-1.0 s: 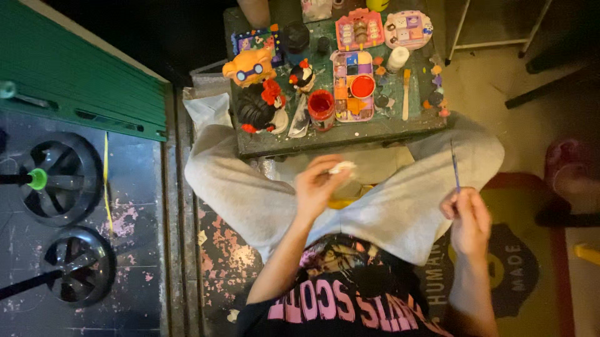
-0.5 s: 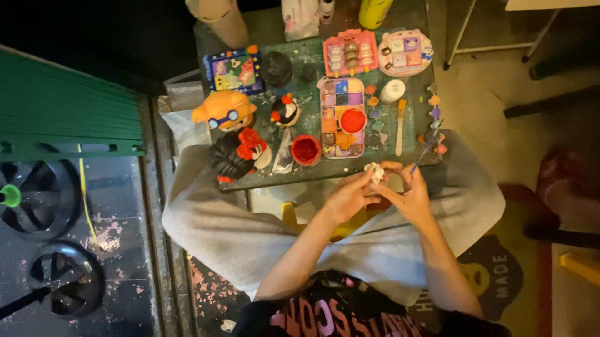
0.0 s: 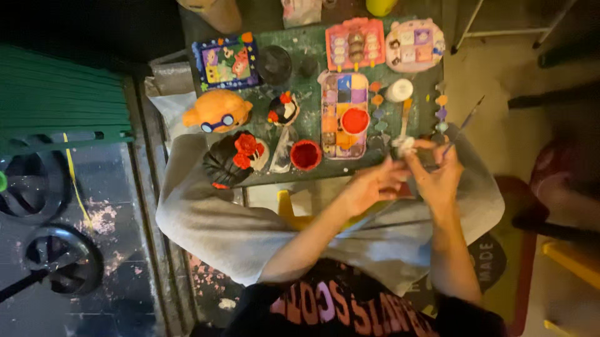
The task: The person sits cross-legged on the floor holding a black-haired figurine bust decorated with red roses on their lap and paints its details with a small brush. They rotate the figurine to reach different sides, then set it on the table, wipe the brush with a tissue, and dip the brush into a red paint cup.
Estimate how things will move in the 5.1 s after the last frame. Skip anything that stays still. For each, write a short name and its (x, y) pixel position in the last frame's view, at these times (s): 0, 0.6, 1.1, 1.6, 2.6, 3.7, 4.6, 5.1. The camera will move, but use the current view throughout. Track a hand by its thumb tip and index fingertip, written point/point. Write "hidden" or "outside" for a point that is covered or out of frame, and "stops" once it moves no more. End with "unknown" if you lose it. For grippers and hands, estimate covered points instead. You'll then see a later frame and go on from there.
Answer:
crumpled white tissue: (404, 146) (434, 107) stops
thin blue paintbrush: (461, 130) hidden hidden (385, 174) (390, 175) (388, 182) (378, 197) (375, 199)
red paint jar: (306, 154) (306, 154) (324, 164) (328, 177) (333, 207) (325, 208) (330, 227) (330, 225)
white jar lid with red inside: (354, 120) (354, 119) (353, 136) (356, 179) (362, 198) (354, 198) (352, 216) (351, 217)
left hand: (388, 160)/(405, 166) (318, 176)/(278, 155) (323, 177)/(301, 152) (326, 195)/(305, 165) (328, 231)/(328, 193) (325, 235)/(328, 190) (335, 262)/(336, 219) (335, 258)/(333, 220)
right hand: (410, 148)/(433, 155) (341, 136)/(359, 104) (341, 159)/(355, 120) (341, 204)/(369, 173) (358, 207)/(388, 194) (352, 224)/(367, 194) (350, 239)/(370, 217) (348, 238)/(371, 221)

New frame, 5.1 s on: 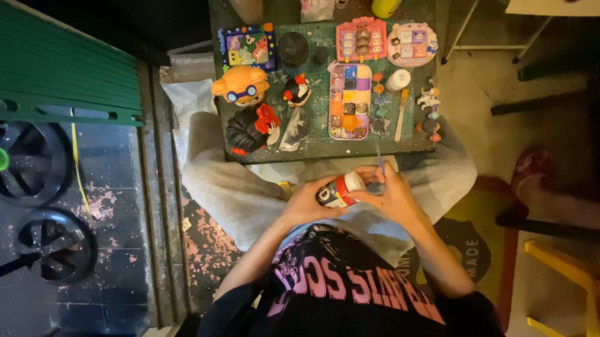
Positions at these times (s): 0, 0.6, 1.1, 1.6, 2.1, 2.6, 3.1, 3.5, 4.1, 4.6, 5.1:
thin blue paintbrush: (380, 159) (391, 155) (394, 139) (389, 143) (390, 133) (373, 123) (359, 113) (341, 50) outside (368, 128) hidden
red paint jar: (337, 192) (348, 193) (353, 175) (347, 201) (348, 177) (336, 175) (329, 166) (348, 125) (320, 17) (323, 23) (323, 23)
white jar lid with red inside: (355, 185) (367, 186) (367, 166) (361, 183) (366, 170) (349, 158) (340, 149) (366, 99) outside (326, 6) (326, 6)
left hand: (342, 215)/(340, 184) (352, 213)/(356, 189) (360, 197)/(357, 169) (352, 203)/(369, 196) (352, 194)/(358, 169) (337, 181)/(345, 170) (325, 168)/(337, 147) (321, 159)/(327, 119) (307, 148)/(310, 151) (326, 132)/(343, 142) (342, 189)/(355, 197)
right hand: (355, 195)/(375, 179) (360, 187)/(377, 174) (361, 158)/(380, 160) (353, 171)/(382, 170) (355, 154)/(380, 157) (335, 144)/(362, 143) (326, 133)/(350, 131) (345, 101)/(356, 70) outside (338, 136)/(358, 139) (344, 198)/(361, 209)

